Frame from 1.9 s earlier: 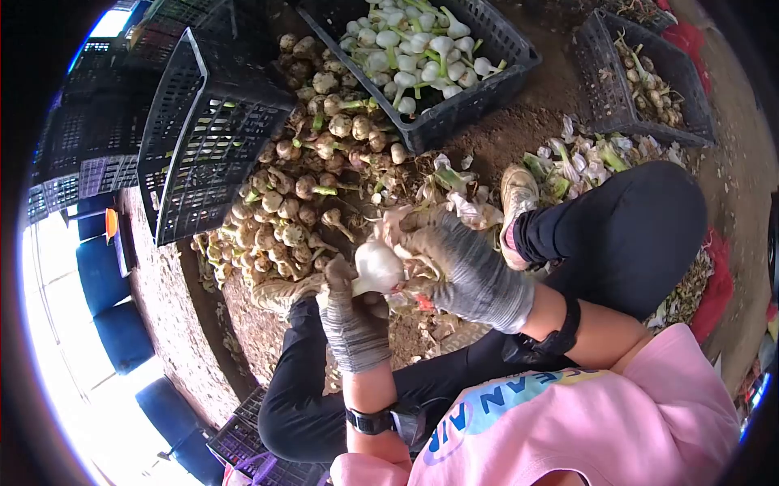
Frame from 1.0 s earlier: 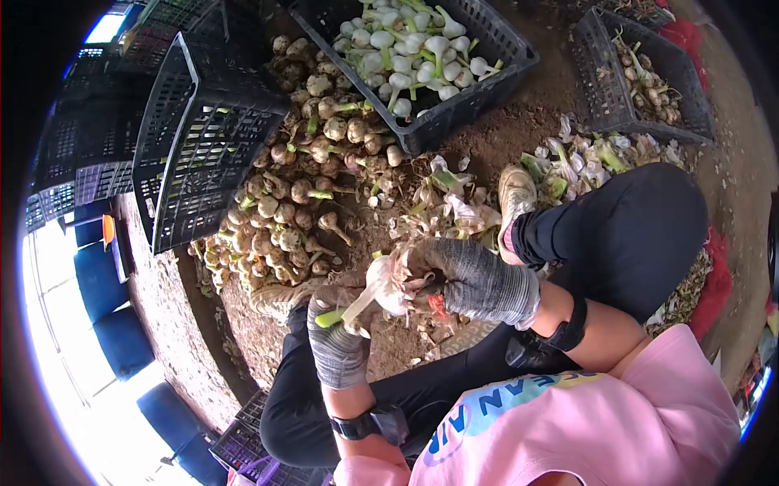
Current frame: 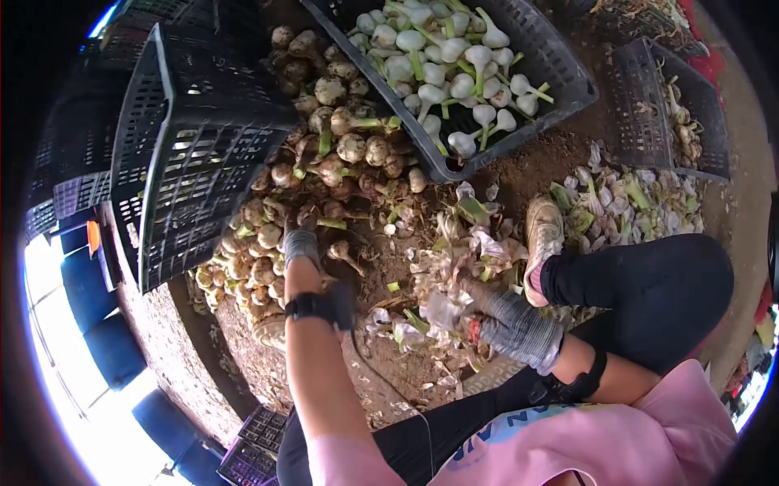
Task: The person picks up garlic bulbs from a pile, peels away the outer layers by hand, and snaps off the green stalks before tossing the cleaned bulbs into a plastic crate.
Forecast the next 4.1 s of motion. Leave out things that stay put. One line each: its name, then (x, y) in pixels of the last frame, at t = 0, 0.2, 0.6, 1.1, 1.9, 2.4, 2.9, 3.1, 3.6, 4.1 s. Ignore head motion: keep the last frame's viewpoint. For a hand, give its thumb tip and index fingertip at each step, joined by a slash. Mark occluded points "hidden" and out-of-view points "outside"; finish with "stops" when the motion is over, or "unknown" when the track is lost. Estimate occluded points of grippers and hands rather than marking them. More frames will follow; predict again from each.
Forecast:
garlic bulb: (307, 216) (320, 217) (444, 336) (473, 415) (470, 388) (427, 379) (455, 394) (462, 393) (416, 383) (462, 399)
left hand: (315, 209)/(306, 204) (323, 206)/(311, 201) (453, 372)/(415, 299) (502, 449)/(454, 399) (457, 410)/(449, 362) (385, 383)/(408, 346) (475, 406)/(447, 375) (461, 411)/(445, 366) (381, 383)/(408, 369) (428, 426)/(437, 369)
right hand: (475, 319)/(454, 289) (465, 322)/(467, 321) (493, 346)/(474, 314) (523, 409)/(498, 387) (522, 387)/(496, 368) (580, 298)/(538, 322) (491, 398)/(479, 366) (504, 388)/(496, 374) (625, 340)/(600, 338) (509, 406)/(487, 386)

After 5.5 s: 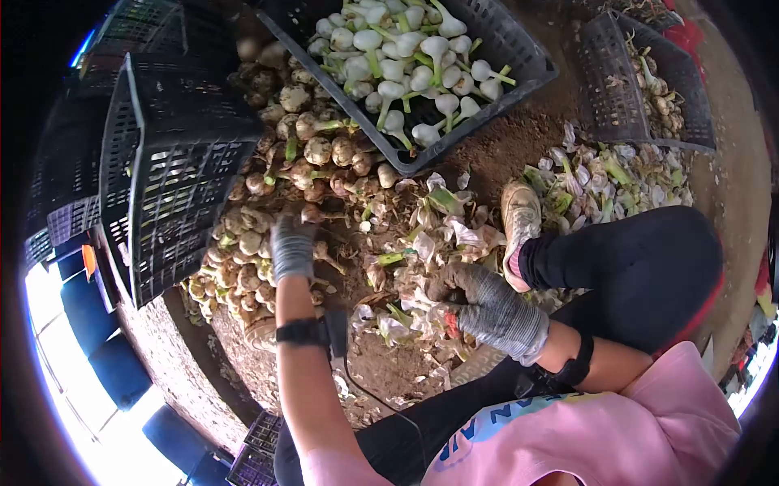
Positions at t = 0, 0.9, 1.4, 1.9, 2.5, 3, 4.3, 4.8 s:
garlic bulb: hidden (421, 374) (415, 412) (432, 384) (353, 371) (378, 329) (427, 408) (440, 443)
garlic bulb: (319, 249) (319, 249) (319, 249) (319, 249) (319, 249) (319, 249) (406, 341) (398, 354)
left hand: (312, 220)/(298, 202) (441, 381)/(406, 358) (352, 398)/(400, 359) (390, 395)/(390, 366) (347, 418)/(327, 363) (323, 338)/(350, 316) (435, 381)/(403, 367) (366, 414)/(447, 375)
right hand: (444, 314)/(433, 297) (457, 360)/(436, 343) (476, 405)/(460, 387) (478, 366)/(461, 363) (556, 347)/(524, 264) (461, 317)/(451, 312) (496, 392)/(469, 375) (486, 396)/(469, 379)

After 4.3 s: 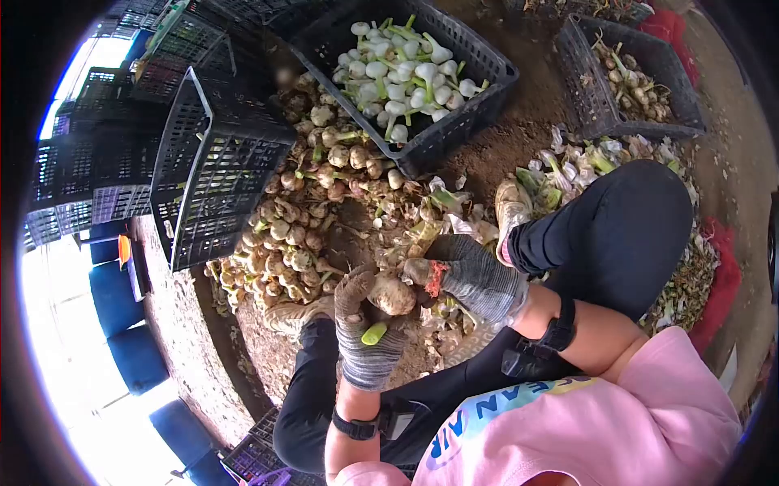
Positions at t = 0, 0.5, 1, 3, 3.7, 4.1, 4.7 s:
garlic bulb: (389, 326) (397, 360) (373, 341) hidden hidden hidden hidden
garlic bulb: hidden hidden hidden hidden (391, 301) (395, 331) (397, 305)
left hand: (398, 302)/(370, 279) (333, 310)/(407, 293) (386, 305)/(372, 283) (273, 222)/(272, 222) (392, 333)/(367, 294) (392, 367)/(373, 325) (380, 304)/(373, 281)
right hand: (425, 273)/(409, 267) (426, 291)/(409, 270) (432, 268)/(408, 259) (421, 228)/(416, 226) (402, 272)/(391, 261) (421, 311)/(413, 304) (425, 286)/(412, 277)

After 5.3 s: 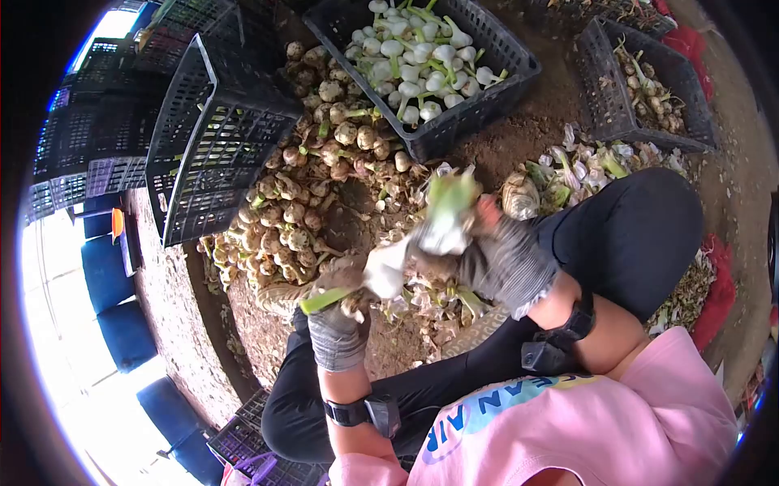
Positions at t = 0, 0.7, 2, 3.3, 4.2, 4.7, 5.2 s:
garlic bulb: (383, 276) (388, 258) hidden hidden hidden hidden hidden
garlic bulb: (346, 134) (346, 134) (369, 175) (410, 294) (333, 285) (389, 271) (151, 140)
left hand: (350, 289)/(344, 273) (358, 277)/(376, 254) (364, 167)/(360, 155) (371, 280)/(387, 259) (299, 301)/(309, 273) (348, 284)/(361, 267) (152, 227)/(152, 205)
right hand: (482, 205)/(438, 198) (437, 245)/(410, 239) (431, 230)/(423, 213) (432, 277)/(419, 265) (535, 162)/(469, 162) (417, 290)/(411, 254) (446, 208)/(434, 221)

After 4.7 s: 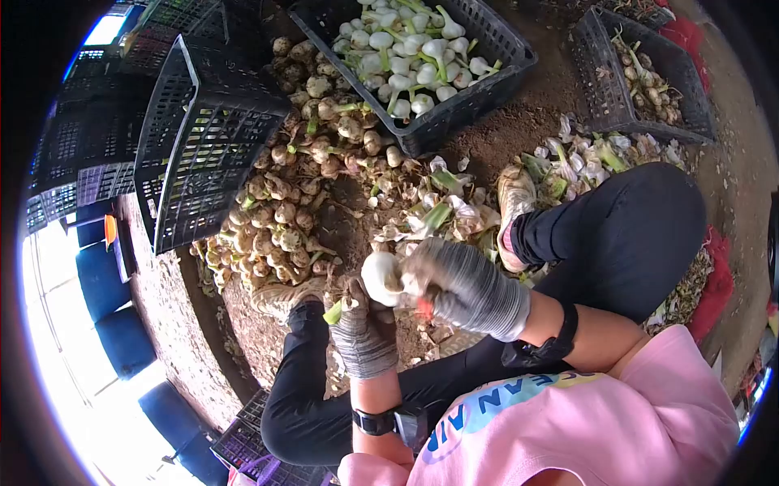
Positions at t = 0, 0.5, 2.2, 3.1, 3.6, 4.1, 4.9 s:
garlic bulb: (383, 277) (134, 146) hidden hidden hidden hidden hidden
garlic bulb: hidden hidden (380, 359) (386, 306) (390, 323) (340, 304) (289, 262)
left hand: (341, 291)/(355, 272) (137, 244)/(135, 221) (335, 364)/(388, 323) (379, 329)/(356, 309) (397, 329)/(389, 315) (316, 329)/(320, 312) (250, 292)/(256, 281)
right hand: (414, 299)/(407, 261) (442, 209)/(429, 223) (414, 335)/(398, 301) (449, 210)/(428, 208) (413, 320)/(400, 289) (439, 297)/(405, 269) (420, 260)/(410, 252)

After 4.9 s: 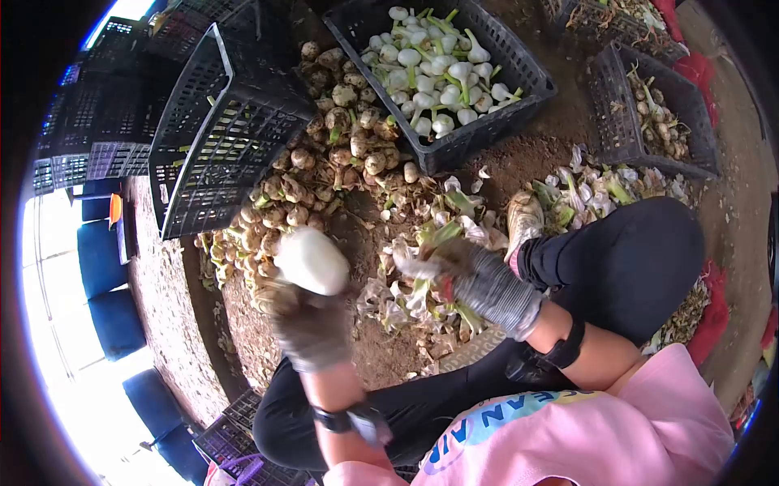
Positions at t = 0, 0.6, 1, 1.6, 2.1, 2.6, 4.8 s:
garlic bulb: hidden hidden (375, 170) (402, 327) (400, 316) (403, 324) hidden
left hand: (269, 286)/(276, 276) (364, 153)/(357, 135) (377, 169)/(370, 157) (431, 341)/(382, 302) (365, 317)/(386, 301) (395, 334)/(390, 291) (343, 179)/(357, 168)
right hand: (438, 271)/(428, 263) (426, 265)/(433, 261) (434, 252)/(434, 248) (434, 313)/(424, 300) (432, 313)/(425, 302) (470, 268)/(445, 269) (445, 239)/(446, 247)

